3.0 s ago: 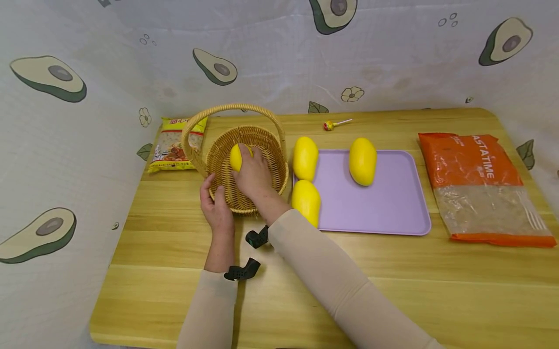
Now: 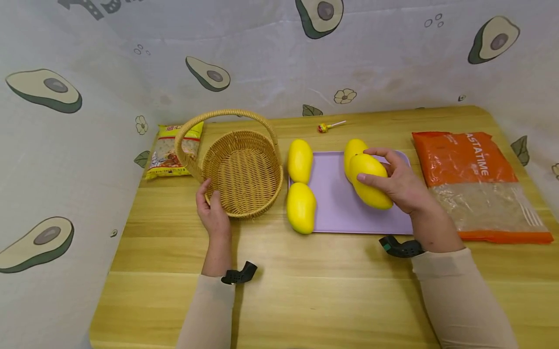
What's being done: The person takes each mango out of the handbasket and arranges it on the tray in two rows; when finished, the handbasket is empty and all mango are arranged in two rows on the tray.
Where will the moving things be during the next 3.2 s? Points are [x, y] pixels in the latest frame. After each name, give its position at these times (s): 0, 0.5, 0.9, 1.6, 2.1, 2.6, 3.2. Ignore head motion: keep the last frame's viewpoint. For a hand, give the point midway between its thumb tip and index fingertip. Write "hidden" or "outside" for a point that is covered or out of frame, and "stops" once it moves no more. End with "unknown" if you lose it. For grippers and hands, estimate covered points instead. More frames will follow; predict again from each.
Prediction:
yellow mango: [371, 181] [372, 187] [369, 196] [362, 205] stops
right hand: [373, 164] [378, 171] [378, 181] [372, 188] stops

